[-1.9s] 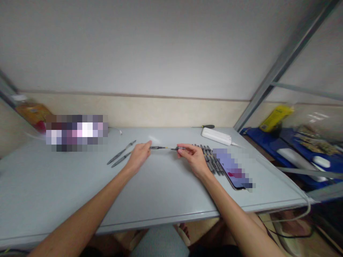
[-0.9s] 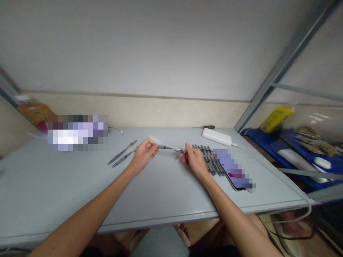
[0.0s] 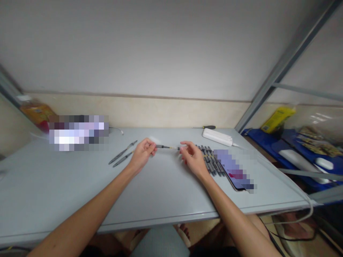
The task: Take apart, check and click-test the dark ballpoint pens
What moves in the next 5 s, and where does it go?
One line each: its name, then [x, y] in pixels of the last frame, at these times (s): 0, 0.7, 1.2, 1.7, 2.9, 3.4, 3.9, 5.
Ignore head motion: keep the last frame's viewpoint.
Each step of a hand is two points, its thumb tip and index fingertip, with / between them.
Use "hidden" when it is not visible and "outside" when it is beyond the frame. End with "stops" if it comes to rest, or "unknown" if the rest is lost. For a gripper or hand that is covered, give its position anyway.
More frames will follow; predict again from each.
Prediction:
dark ballpoint pen: [170, 148] [170, 147] [170, 149] [171, 152] [174, 152] [170, 153] [169, 156] [171, 153]
left hand: [157, 144]/[153, 147] [157, 144]/[153, 147] [159, 146]/[153, 149] [161, 148]/[154, 151] [163, 151]/[165, 151] [161, 150]/[161, 155] [162, 155]/[162, 160] [163, 153]/[164, 156]
right hand: [181, 148]/[180, 146] [179, 150]/[180, 144] [179, 151]/[177, 149] [179, 151]/[178, 155] [182, 145]/[184, 157] [175, 155]/[174, 154] [172, 158]/[171, 160] [175, 154]/[174, 158]

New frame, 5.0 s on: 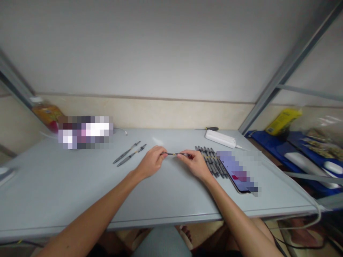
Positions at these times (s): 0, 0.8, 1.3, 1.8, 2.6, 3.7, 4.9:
dark ballpoint pen: [174, 154] [175, 154] [184, 149] [196, 149] [194, 149] [194, 148] [199, 157]
left hand: [166, 154]/[167, 157] [170, 159]/[169, 161] [171, 157]/[170, 163] [165, 153]/[165, 157] [164, 153]/[164, 157] [161, 151]/[163, 152] [139, 150]/[144, 144]
right hand: [178, 155]/[177, 159] [179, 154]/[177, 152] [191, 142]/[188, 143] [203, 127]/[203, 140] [199, 125]/[202, 136] [196, 126]/[193, 135] [194, 152]/[194, 147]

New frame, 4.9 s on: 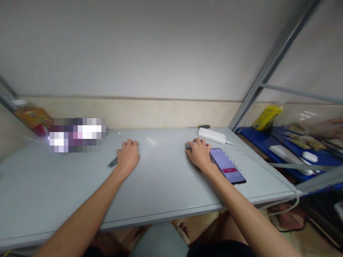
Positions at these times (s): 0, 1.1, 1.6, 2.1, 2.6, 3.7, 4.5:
dark ballpoint pen: [122, 157] [157, 156] [166, 145] [167, 147] [166, 152] stops
left hand: [133, 150]/[137, 145] [163, 155]/[164, 154] [156, 147]/[158, 144] [156, 148]/[157, 146] [160, 156]/[166, 151] [163, 154]/[162, 153] [158, 148]/[158, 152]
right hand: [187, 149]/[188, 145] [164, 160]/[162, 157] [181, 144]/[179, 150] [177, 150]/[177, 145] [168, 156]/[172, 162] [170, 154]/[172, 155] [169, 154]/[171, 155]

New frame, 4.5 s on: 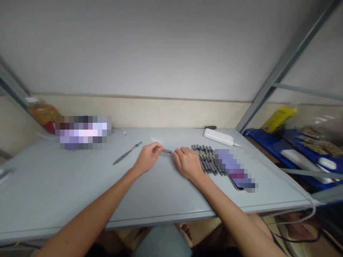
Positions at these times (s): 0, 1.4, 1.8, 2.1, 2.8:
dark ballpoint pen: [171, 152] [174, 148] [173, 147] [173, 148] [170, 142]
left hand: [164, 148]/[163, 152] [160, 145]/[159, 146] [160, 145]/[159, 145] [160, 144]/[158, 146] [156, 141]/[154, 143]
right hand: [174, 154]/[176, 155] [181, 151]/[181, 147] [181, 151]/[182, 147] [182, 149]/[181, 147] [192, 144]/[192, 142]

